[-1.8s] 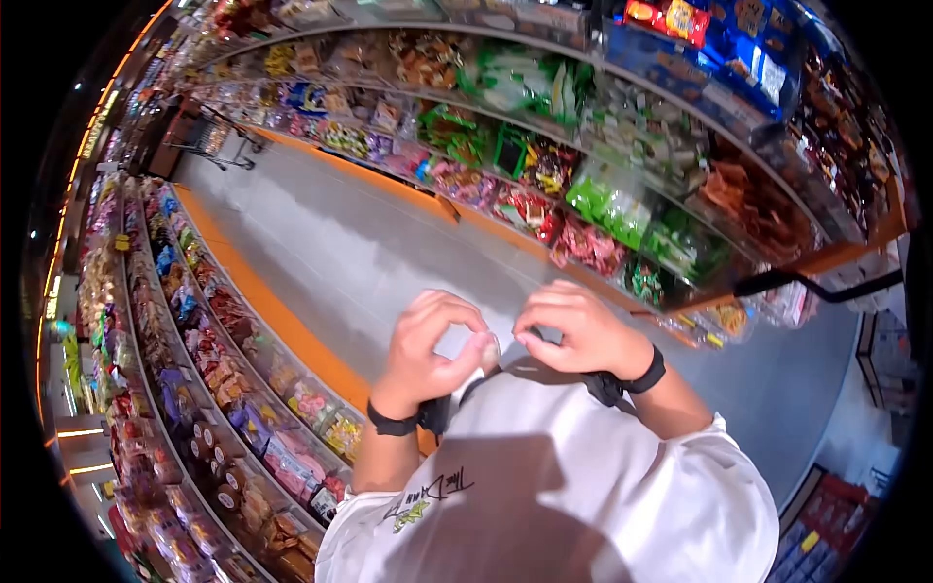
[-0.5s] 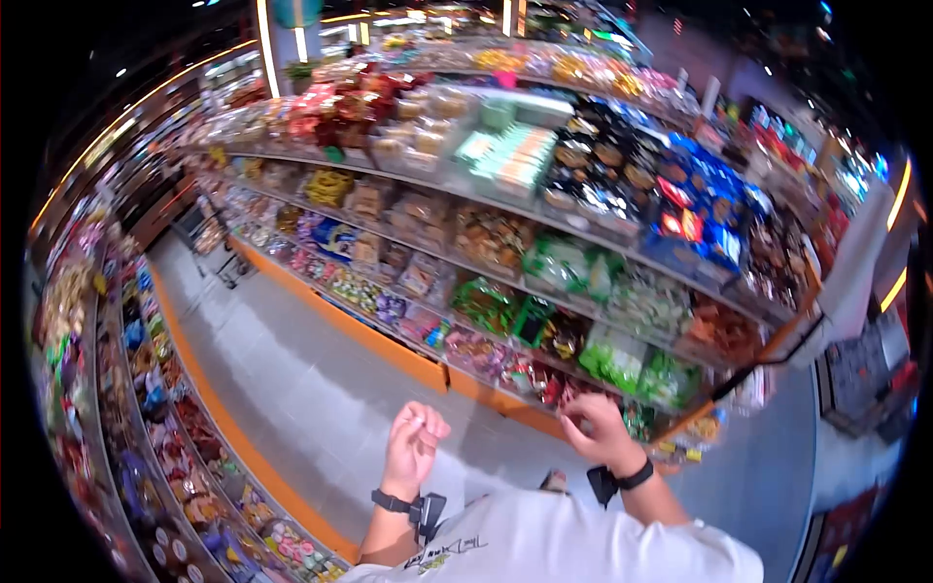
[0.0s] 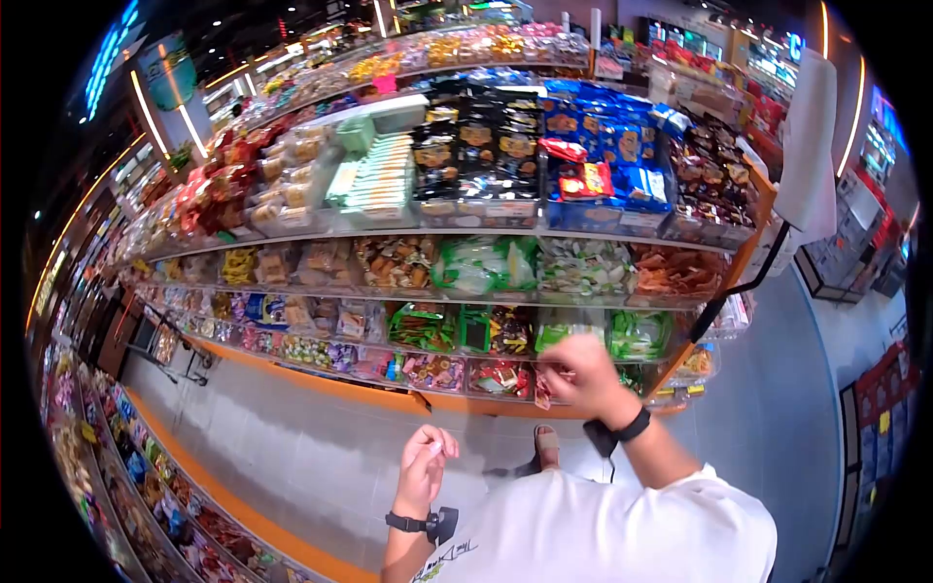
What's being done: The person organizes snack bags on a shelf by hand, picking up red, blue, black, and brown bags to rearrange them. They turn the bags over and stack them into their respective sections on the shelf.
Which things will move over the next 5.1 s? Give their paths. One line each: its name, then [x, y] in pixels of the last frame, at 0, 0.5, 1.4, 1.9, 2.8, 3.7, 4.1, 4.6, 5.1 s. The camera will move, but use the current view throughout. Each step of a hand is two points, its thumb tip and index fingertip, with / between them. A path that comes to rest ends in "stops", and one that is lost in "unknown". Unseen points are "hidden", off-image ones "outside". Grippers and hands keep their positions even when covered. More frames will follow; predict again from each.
red snack bag: [585, 181] [585, 181] [512, 220] [551, 192] [584, 227] [520, 224] [594, 229] [572, 229] [574, 229]
red snack bag: [563, 150] [563, 150] [563, 150] [601, 164] [596, 188] [532, 202] [600, 196] [584, 196] [597, 204]
blue snack bag: [647, 185] [647, 185] [647, 185] [647, 185] [647, 185] [647, 185] [629, 183] [614, 189] [623, 187]
left hand: [436, 445]/[438, 447] [559, 302]/[558, 300] [504, 220]/[498, 188] [530, 184]/[531, 159] [589, 210]/[586, 197] [521, 181]/[513, 172] [593, 195]/[576, 167] [568, 181]/[570, 181] [582, 181]/[585, 188]
right hand: [549, 370]/[545, 361] [592, 205]/[592, 166] [561, 157]/[560, 128] [602, 151]/[610, 143] [594, 184]/[602, 174] [616, 175]/[625, 143] [625, 204]/[638, 163] [626, 209]/[619, 187] [644, 169]/[636, 167]

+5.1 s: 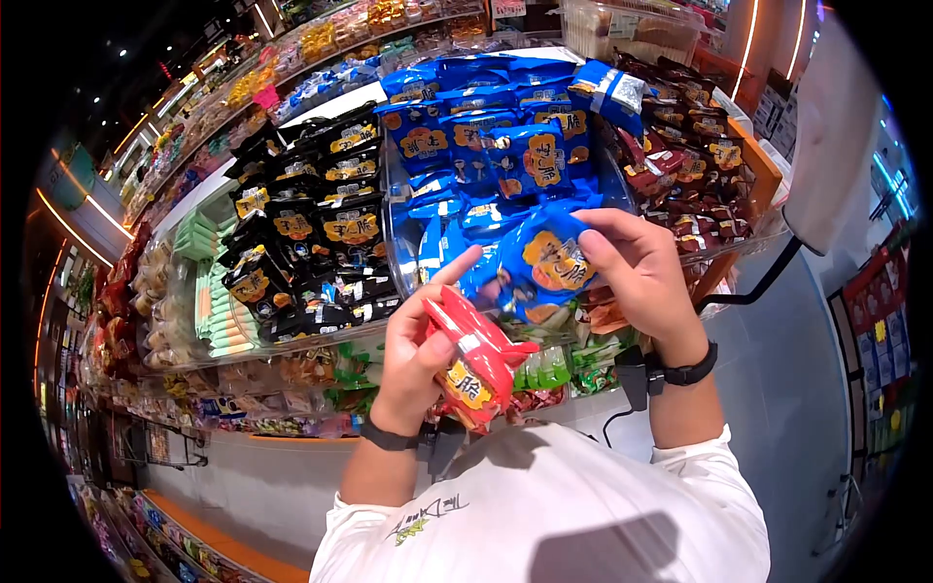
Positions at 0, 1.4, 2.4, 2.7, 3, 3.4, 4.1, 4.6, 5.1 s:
red snack bag: [466, 372] [420, 262] [408, 199] [399, 192] [408, 198] [419, 206] [422, 197] [424, 206] [437, 261]
red snack bag: [493, 335] [458, 221] hidden hidden hidden hidden hidden hidden hidden
blue snack bag: [542, 259] [455, 134] [475, 128] [469, 124] [486, 141] [479, 143] [484, 130] [482, 134] [487, 124]
left hand: [448, 335]/[468, 304] [438, 228]/[429, 180] [431, 169]/[404, 154] [424, 168]/[399, 146] [424, 162]/[416, 145] [443, 186]/[448, 160] [441, 174]/[439, 156] [445, 179]/[449, 159] [445, 235]/[472, 164]
right hand: [577, 239]/[561, 223] [440, 143]/[432, 119] [504, 116]/[505, 109] [507, 113]/[501, 107] [500, 117]/[489, 103] [490, 136]/[469, 106] [503, 120]/[481, 109] [502, 128]/[490, 116] [488, 104]/[483, 98]

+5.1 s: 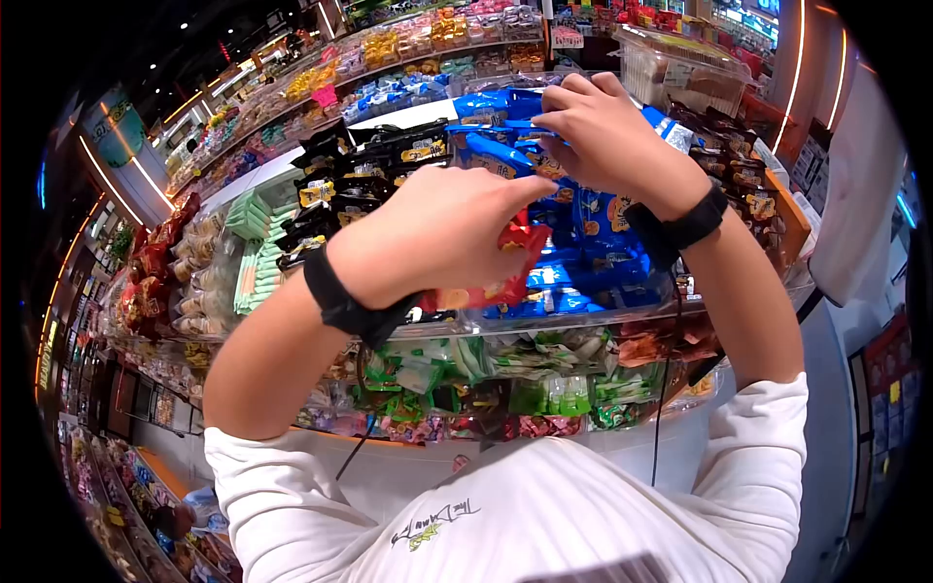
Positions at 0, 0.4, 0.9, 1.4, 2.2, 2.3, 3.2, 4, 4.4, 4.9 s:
red snack bag: [496, 274] [553, 256] [594, 230] [539, 222] [546, 215] [545, 216] [555, 191] [546, 206] [554, 202] [549, 208]
red snack bag: hidden [543, 200] [585, 185] [514, 191] [490, 207] [491, 206] hidden [488, 193] [490, 196] [496, 206]
left hand: [507, 251]/[537, 192] [569, 233]/[553, 175] [591, 260]/[550, 175] [510, 246]/[516, 179] [467, 206]/[477, 185] [472, 206]/[481, 177] [521, 232]/[508, 195] [469, 184]/[446, 178] [470, 194]/[460, 166] [462, 204]/[478, 175]
right hand: [554, 139]/[550, 132] [584, 304]/[605, 211] [594, 265]/[602, 203] [572, 232]/[576, 210] [586, 210]/[596, 200] [584, 208]/[594, 199] [560, 211]/[545, 161] [571, 203]/[545, 169] [595, 188]/[568, 162] [576, 206]/[565, 189]

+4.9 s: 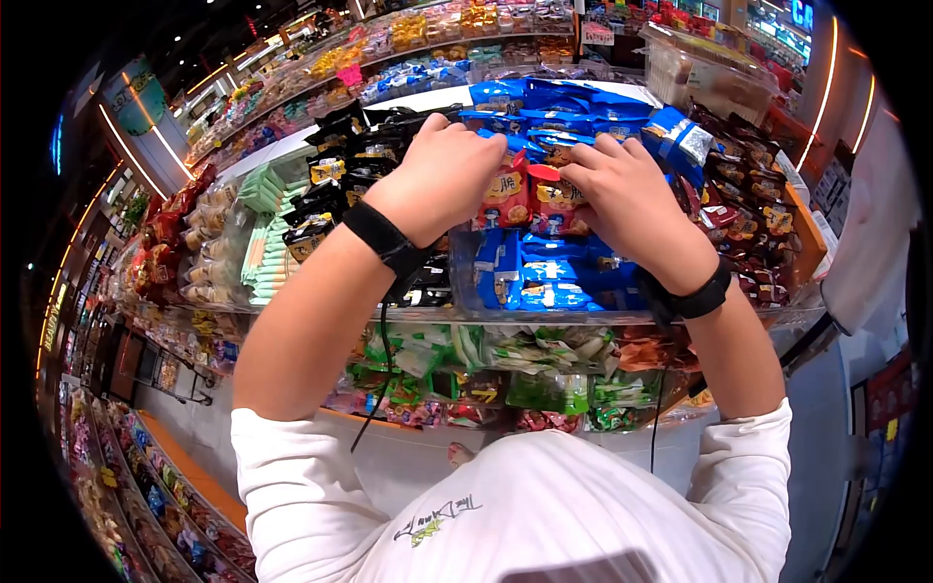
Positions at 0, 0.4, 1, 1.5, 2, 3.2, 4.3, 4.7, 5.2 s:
red snack bag: [503, 195] [512, 192] [497, 183] [482, 174] [482, 174] [482, 174] [482, 174] [482, 174] [498, 175]
blue snack bag: [639, 182] [639, 182] [649, 198] [654, 174] [632, 191] [632, 193] stops
left hand: [469, 191]/[487, 163] [492, 190]/[495, 160] [631, 188]/[640, 164] [617, 155]/[615, 147] [607, 180]/[598, 171] [569, 196]/[574, 172] [560, 204]/[582, 165] [567, 280]/[565, 224] [518, 233]/[519, 172]
right hand: [586, 202]/[576, 183] [659, 236]/[654, 193] [645, 286]/[668, 235] [630, 257]/[655, 207] [654, 211]/[657, 171] [666, 156]/[651, 161] [661, 228]/[639, 161] [610, 277]/[616, 224] [676, 166]/[683, 124]

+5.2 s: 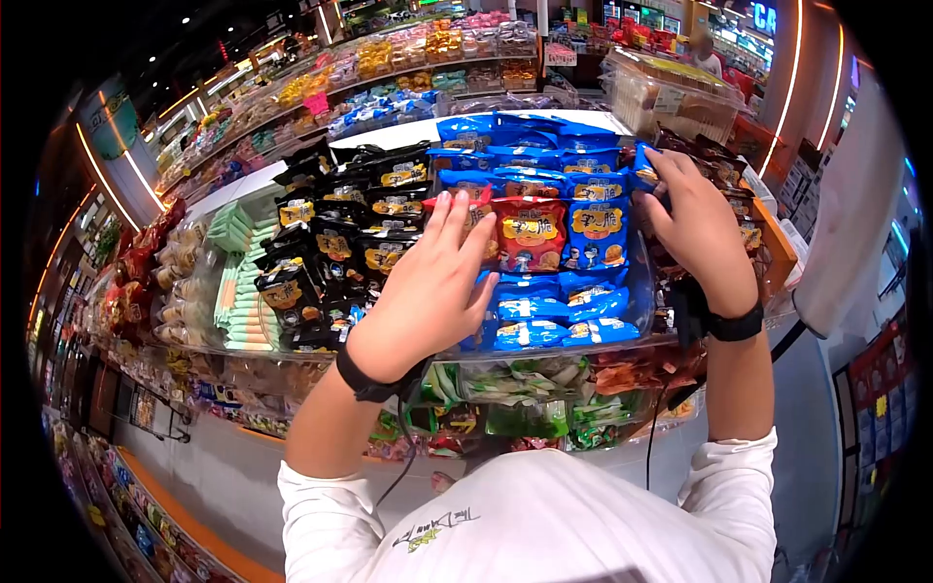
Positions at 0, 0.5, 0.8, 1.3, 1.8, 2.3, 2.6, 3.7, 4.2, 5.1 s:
blue snack bag: [647, 169] [550, 225] [427, 283] [475, 272] [585, 334] [535, 350] [501, 350] [513, 406] [477, 298] [470, 255]
left hand: [491, 274]/[490, 213] [496, 276]/[477, 198] [410, 284]/[417, 253] [463, 314]/[467, 250] [510, 389]/[565, 365] [506, 370]/[490, 320] [487, 348]/[470, 301] [499, 333]/[511, 350] [498, 232]/[490, 231] [455, 329]/[477, 283]
right hand: [646, 196]/[652, 153] [566, 275]/[551, 205] [461, 354]/[435, 287] [491, 305]/[515, 232] [544, 386]/[595, 289] [544, 376]/[550, 299] [530, 385]/[517, 339] [562, 442]/[558, 421] [528, 314]/[520, 273] [492, 289]/[522, 281]

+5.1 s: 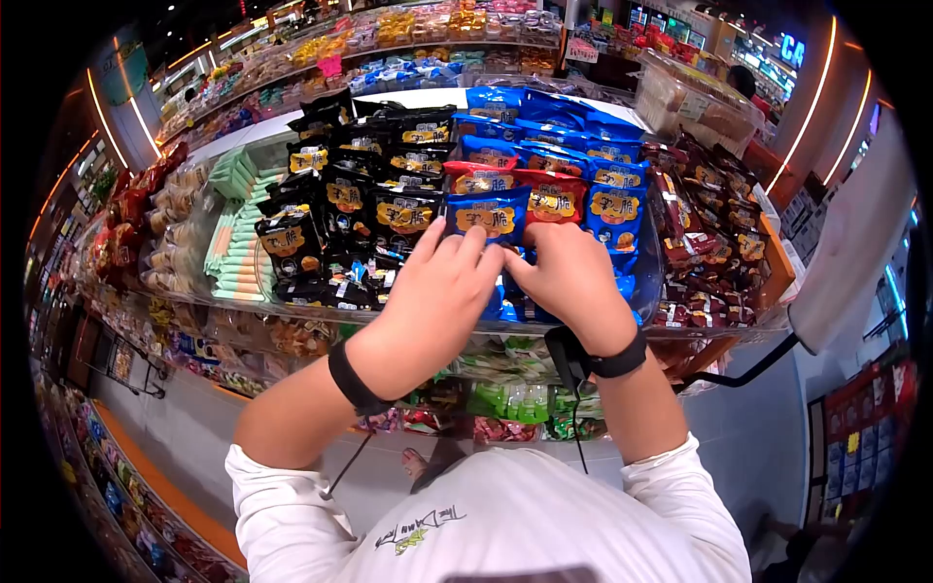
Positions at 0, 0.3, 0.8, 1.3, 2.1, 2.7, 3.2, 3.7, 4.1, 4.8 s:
brown snack bag: hidden hidden [675, 291] [675, 291] [675, 291] [664, 285] [682, 359] [546, 372] [531, 376] [587, 391]
left hand: [462, 295]/[492, 250] [500, 338]/[493, 282] [514, 363]/[508, 296] [516, 376]/[505, 304] [581, 489]/[591, 424] [681, 404]/[679, 397] [682, 365]/[693, 331] [578, 389]/[564, 345] [549, 391]/[547, 345] [609, 407]/[610, 363]
right hand: [503, 258]/[533, 255] [524, 290]/[535, 271] [524, 317]/[525, 300] [518, 338]/[523, 308] [643, 412]/[655, 408] [689, 295]/[696, 262] [735, 369]/[746, 330] [707, 267]/[714, 228] [708, 265]/[712, 224] [712, 273]/[714, 223]

